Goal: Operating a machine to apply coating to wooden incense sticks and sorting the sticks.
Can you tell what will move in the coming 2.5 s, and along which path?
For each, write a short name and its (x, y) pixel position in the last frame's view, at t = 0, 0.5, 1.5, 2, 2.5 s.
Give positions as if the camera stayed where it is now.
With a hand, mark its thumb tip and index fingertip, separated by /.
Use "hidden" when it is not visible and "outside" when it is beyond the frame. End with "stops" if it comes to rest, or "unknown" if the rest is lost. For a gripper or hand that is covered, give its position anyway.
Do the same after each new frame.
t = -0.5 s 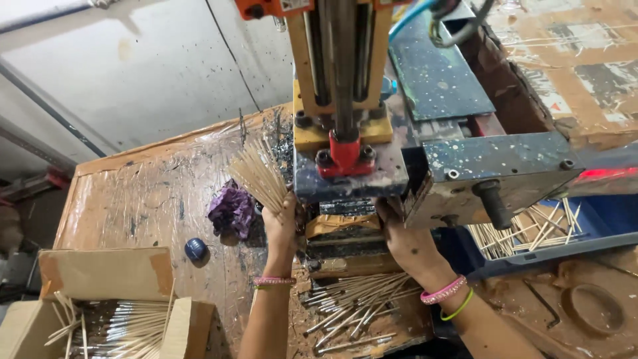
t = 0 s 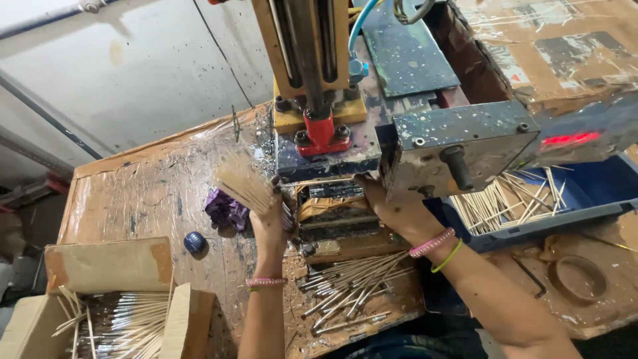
bunch of wooden sticks: (245, 183) (321, 257) (249, 165) (229, 240) (260, 207)
single wooden stick: hidden (362, 259) (327, 189) (384, 262) hidden
left hand: (276, 194)/(281, 191) (319, 269)/(322, 259) (278, 183)/(279, 190) (259, 253)/(269, 261) (284, 227)/(289, 231)
right hand: (373, 197)/(362, 174) (395, 255)/(386, 229) (380, 194)/(370, 178) (451, 217)/(448, 205) (372, 223)/(365, 211)

